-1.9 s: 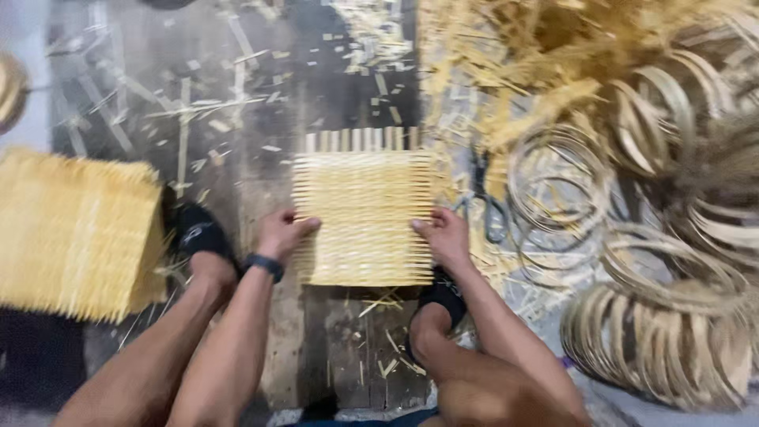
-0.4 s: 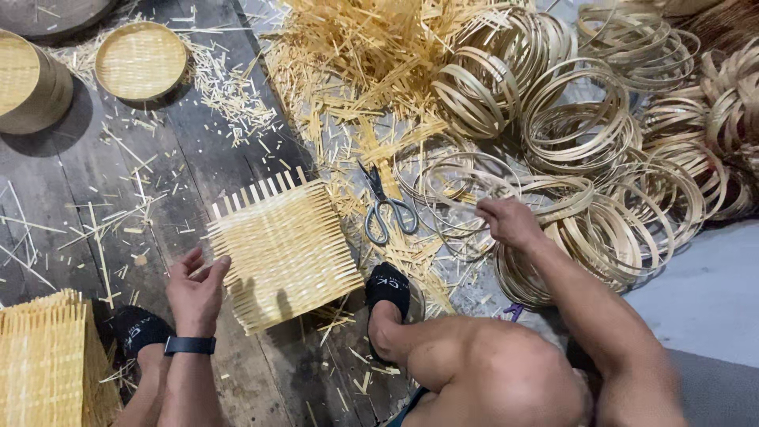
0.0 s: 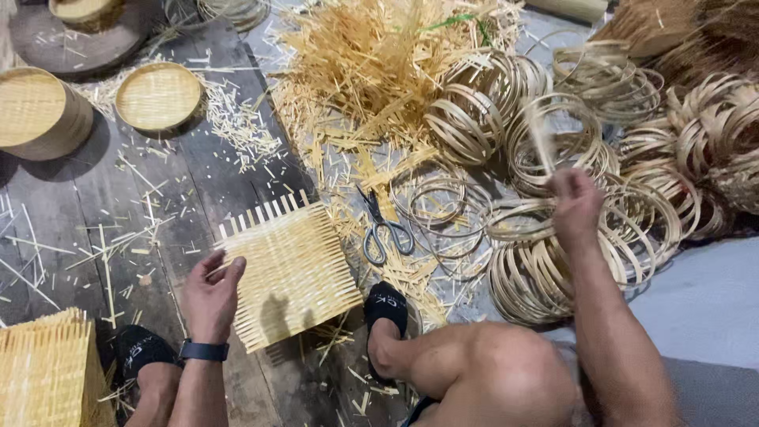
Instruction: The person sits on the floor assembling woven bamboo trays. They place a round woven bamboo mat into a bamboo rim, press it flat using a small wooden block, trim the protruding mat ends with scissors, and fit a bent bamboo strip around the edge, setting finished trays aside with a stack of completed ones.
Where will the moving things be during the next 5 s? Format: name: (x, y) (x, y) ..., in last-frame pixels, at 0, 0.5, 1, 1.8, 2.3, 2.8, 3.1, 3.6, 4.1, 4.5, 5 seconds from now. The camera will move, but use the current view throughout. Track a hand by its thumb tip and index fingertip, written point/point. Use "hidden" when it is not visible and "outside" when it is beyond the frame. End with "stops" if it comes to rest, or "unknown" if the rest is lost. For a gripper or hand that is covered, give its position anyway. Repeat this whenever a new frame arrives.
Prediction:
woven bamboo mat: (288, 273) (288, 273) (288, 273) (288, 273) (288, 273) (288, 273) (288, 273) (288, 273) (288, 273) (288, 273) (275, 234)
bamboo rim hoop: (543, 142) (312, 277) (284, 344) (246, 233) (231, 261) (233, 265) (255, 263) (254, 261) (243, 255) (250, 253) (226, 231)
left hand: (242, 260)/(224, 251) (259, 234)/(274, 230) (233, 239)/(267, 271) (167, 247)/(192, 246) (165, 263)/(179, 284) (172, 273)/(182, 274) (215, 278)/(209, 274) (218, 280)/(207, 277) (214, 278)/(206, 274) (218, 276)/(210, 274) (225, 204)/(224, 199)
right hand: (558, 170)/(552, 175) (342, 246)/(338, 203) (244, 293)/(228, 283) (322, 182)/(308, 200) (318, 201)/(300, 222) (300, 223)/(298, 224) (303, 241)/(305, 230) (303, 232)/(308, 227) (289, 228)/(295, 223) (298, 228)/(303, 226) (240, 294)/(226, 253)

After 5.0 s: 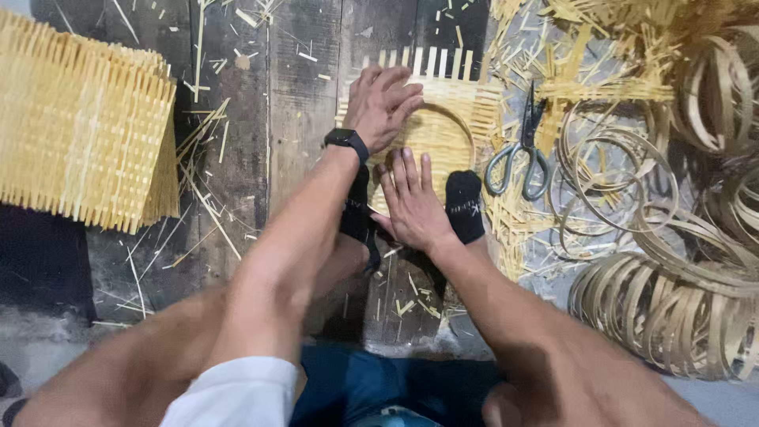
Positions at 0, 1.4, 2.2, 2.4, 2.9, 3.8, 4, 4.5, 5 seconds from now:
woven bamboo mat: (421, 140) (409, 146) (411, 142) (410, 147) (402, 143) (405, 159) (401, 152) (418, 166) (404, 171)
bamboo rim hoop: (419, 160) (430, 111) (429, 108) (432, 103) (417, 117) (457, 177) (449, 156) (459, 157) (438, 163)
round wooden mold block: hidden hidden hidden hidden hidden (451, 179) (451, 159) (464, 157) (449, 160)
metal scissors: (523, 148) (523, 148) (523, 148) (523, 148) (523, 148) (522, 141) (526, 156) (534, 187) (465, 177)
left hand: (419, 102)/(418, 91) (439, 30)/(426, 46) (436, 27)/(421, 42) (384, 6)/outside (372, 73)/(362, 77) (421, 233)/(435, 198) (471, 213)/(453, 128) (454, 196)/(495, 148) (463, 191)/(449, 133)
right hand: (374, 214)/(385, 164) (477, 49)/(473, 58) (469, 27)/(462, 55) (408, 24)/(419, 31) (405, 24)/(416, 28) (551, 184)/(577, 171) (551, 192)/(557, 188) (562, 199)/(576, 210) (493, 193)/(503, 203)

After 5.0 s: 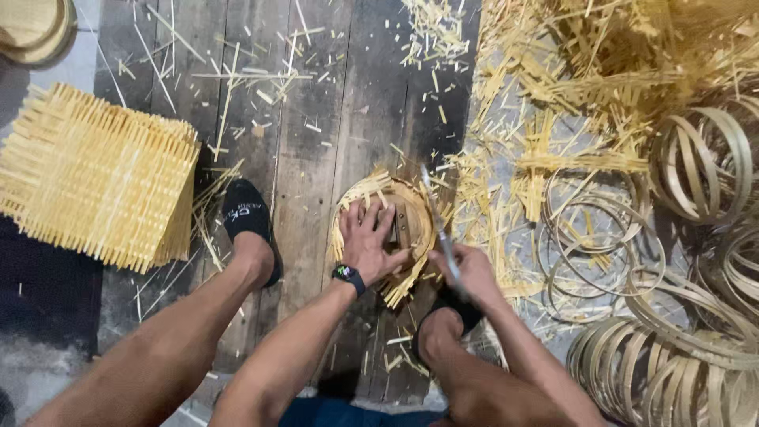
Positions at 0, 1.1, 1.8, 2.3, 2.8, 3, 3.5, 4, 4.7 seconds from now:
woven bamboo mat: (384, 230) (414, 236) (412, 240) (411, 240) (410, 242) (402, 232) stops
bamboo rim hoop: (384, 230) (414, 236) (412, 240) (411, 240) (410, 242) (402, 232) stops
round wooden mold block: (394, 228) (420, 234) (419, 242) (415, 242) (414, 244) (407, 237) stops
metal scissors: (442, 237) (480, 228) (481, 227) (480, 229) (461, 221) (475, 223) (463, 216) (454, 214) (466, 225)
left hand: (407, 254)/(392, 206) (434, 259)/(427, 206) (432, 268)/(413, 200) (417, 270)/(403, 205) (400, 278)/(416, 213) (420, 264)/(389, 197) (408, 274)/(405, 206) (386, 283)/(416, 216) (413, 277)/(430, 228)
right hand: (432, 257)/(442, 265) (488, 241)/(506, 232) (488, 241)/(501, 228) (479, 250)/(506, 233) (478, 243)/(500, 224) (482, 250)/(501, 228) (485, 237)/(501, 217) stops

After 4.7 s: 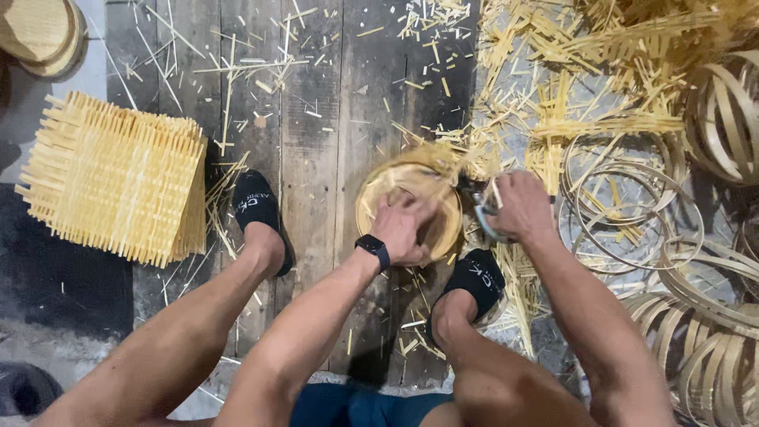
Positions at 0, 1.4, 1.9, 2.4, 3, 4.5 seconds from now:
woven bamboo mat: (409, 211) (407, 224) (405, 226) (397, 227) (395, 225) (430, 220)
bamboo rim hoop: (409, 211) (407, 224) (405, 226) (397, 227) (395, 225) (430, 220)
round wooden mold block: (410, 215) (409, 227) (409, 226) (400, 230) (397, 229) (427, 225)
metal scissors: (477, 196) (480, 207) (483, 199) (479, 205) (492, 195) (523, 172)
left hand: (421, 251)/(435, 200) (420, 261)/(433, 205) (425, 252)/(414, 192) (402, 245)/(434, 230) (396, 244)/(427, 230) (429, 173)/(420, 167)
right hand: (493, 210)/(508, 187) (492, 219)/(503, 199) (488, 210)/(504, 198) (499, 210)/(507, 201) (502, 205)/(506, 194) (468, 196)/(473, 200)

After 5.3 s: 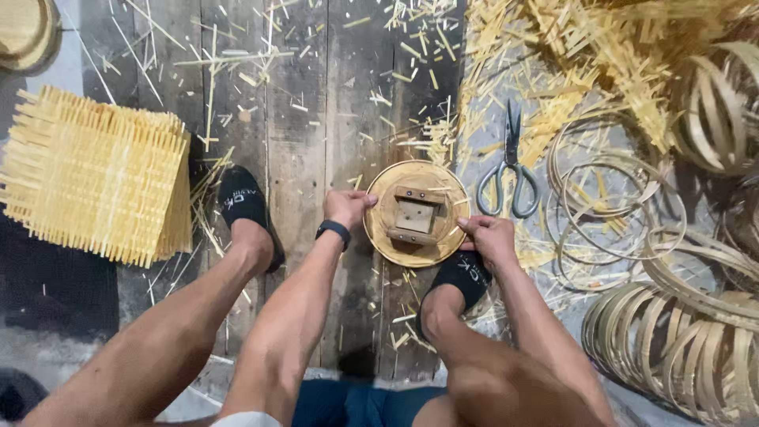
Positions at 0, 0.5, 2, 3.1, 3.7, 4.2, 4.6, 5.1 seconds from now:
woven bamboo mat: (416, 213) (414, 199) (415, 201) outside outside stops
bamboo rim hoop: (416, 213) (414, 199) (415, 201) outside outside stops
round wooden mold block: (415, 216) (401, 197) (409, 220) (450, 221) (383, 191) (383, 194) hidden hidden
woven bamboo mat: (91, 174) (91, 174) (91, 174) (91, 174) (91, 174) (176, 109) (387, 193) (381, 203)
left hand: (372, 196)/(365, 195) (396, 242)/(395, 234) (393, 192)/(393, 188) (334, 76)/(345, 80) (236, 157)/(220, 140) (235, 174)/(227, 149) (366, 232)/(355, 206) (326, 206)/(321, 198)
right hand: (463, 218)/(463, 222) (437, 226)/(436, 237) (413, 227)/(411, 218) (481, 240)/(468, 221) (438, 205)/(427, 209) (463, 200)/(445, 201) (434, 207)/(437, 192) (430, 213)/(441, 204)

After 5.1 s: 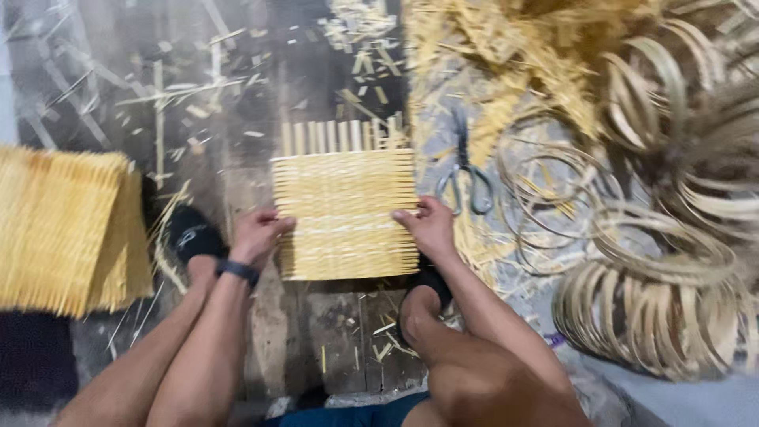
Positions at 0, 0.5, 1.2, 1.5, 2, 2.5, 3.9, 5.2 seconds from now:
woven bamboo mat: (346, 210) (346, 215) (346, 215) (346, 215) (346, 215) (346, 215) (346, 215) (352, 196)
bamboo rim hoop: (551, 190) (561, 177) (415, 349) (400, 386) (340, 214) (336, 218) (341, 223) (345, 203)
left hand: (293, 221)/(286, 214) (262, 195)/(230, 181) (331, 256)/(353, 250) (316, 220)/(319, 288) (220, 203)/(244, 210) (236, 191)/(254, 203) (289, 225)/(283, 220) (327, 153)/(330, 148)
right hand: (395, 213)/(405, 204) (543, 227)/(546, 227) (382, 259)/(399, 250) (333, 306)/(349, 300) (475, 185)/(436, 195) (438, 190)/(419, 196) (394, 208)/(402, 200) (316, 283)/(313, 232)

